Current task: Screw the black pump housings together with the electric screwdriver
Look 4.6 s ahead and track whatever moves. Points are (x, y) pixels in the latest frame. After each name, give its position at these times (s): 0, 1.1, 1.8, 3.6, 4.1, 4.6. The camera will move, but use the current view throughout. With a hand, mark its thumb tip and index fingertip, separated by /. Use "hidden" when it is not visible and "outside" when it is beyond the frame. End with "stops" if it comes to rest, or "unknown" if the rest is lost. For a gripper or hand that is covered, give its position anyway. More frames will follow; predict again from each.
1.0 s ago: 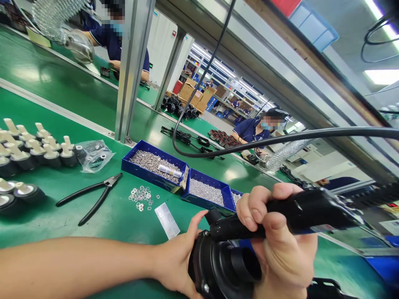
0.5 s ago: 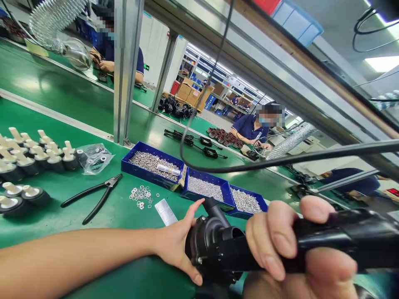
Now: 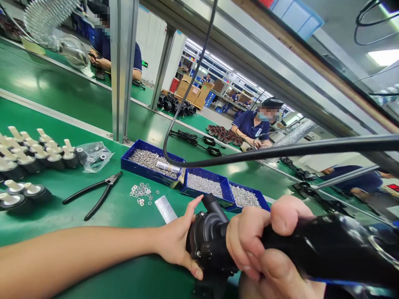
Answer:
black electric screwdriver: (305, 245) (306, 245) (347, 244) hidden hidden hidden
black pump housing: (211, 243) (213, 242) (213, 244) hidden hidden (210, 233)
right hand: (265, 242)/(279, 232) (278, 249)/(276, 220) (391, 258)/(336, 219) unknown

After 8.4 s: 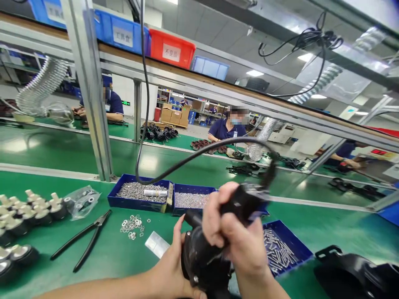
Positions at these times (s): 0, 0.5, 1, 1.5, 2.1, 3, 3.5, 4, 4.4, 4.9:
black electric screwdriver: (237, 212) (224, 201) (220, 203) (210, 202) (206, 184) (211, 190) stops
black pump housing: hidden (208, 264) (207, 268) (207, 260) (241, 298) (217, 264) (213, 252) (215, 244) (224, 264) (241, 286)
right hand: (222, 216)/(222, 205) (210, 193)/(211, 186) (193, 205)/(205, 193) (199, 198)/(205, 190) (211, 165)/(212, 169) unknown

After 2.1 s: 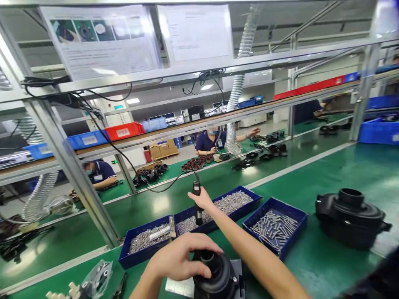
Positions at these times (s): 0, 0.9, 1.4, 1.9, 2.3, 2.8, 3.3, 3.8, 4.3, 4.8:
black pump housing: (215, 278) (216, 267) (216, 260) (213, 251) (221, 265) (234, 275) (225, 283) (231, 246) stops
sheet of silver labels: (180, 287) (180, 287) (180, 287) (180, 287) (180, 287) (180, 287) (184, 285) (188, 284) (178, 285) (198, 266)
left hand: (220, 284)/(227, 254) (201, 222)/(194, 216) (199, 222)/(189, 216) (197, 217)/(194, 221) (198, 220)/(200, 225) (228, 269)/(225, 233) (225, 281)/(219, 232) (173, 295)/(185, 268) outside/(186, 269) (194, 275)/(197, 271)

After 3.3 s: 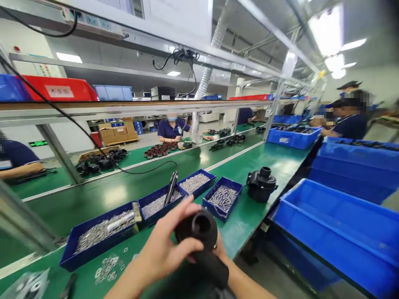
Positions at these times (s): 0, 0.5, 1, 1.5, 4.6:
black pump housing: (201, 245) (195, 220) stops
sheet of silver labels: (150, 265) (155, 263) (145, 268) (167, 243) (149, 244)
left hand: (199, 244)/(195, 205) (139, 279)/(151, 251) (141, 283)/(153, 251) (163, 252)/(166, 248) (186, 226)/(180, 211)

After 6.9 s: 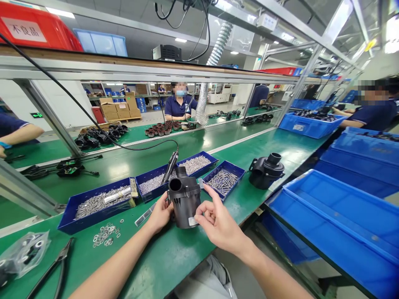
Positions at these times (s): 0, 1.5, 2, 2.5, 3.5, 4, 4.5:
black pump housing: (185, 199) (350, 197) (325, 186) (318, 191) stops
black pump housing: (266, 172) (266, 172) (266, 172) (272, 185) (180, 198) (178, 198) (176, 198)
small silver label sticker: (201, 183) (388, 162) (329, 157) (289, 161) (196, 192) (194, 218) (193, 217)
right hand: (198, 218)/(202, 186) (358, 174)/(388, 164) (305, 167)/(322, 161) (273, 174)/(288, 162) (198, 187)/(201, 194) (196, 212)/(198, 219) (196, 212)/(197, 218)

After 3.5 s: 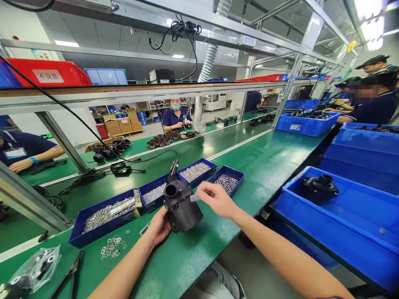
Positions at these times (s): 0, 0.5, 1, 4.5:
black pump housing: (182, 206) (180, 206) (179, 206) outside
small silver label sticker: (194, 198) (195, 223) (193, 223) hidden
right hand: (195, 192)/(199, 199) (195, 217)/(199, 224) (196, 217)/(198, 223) (398, 212)/outside

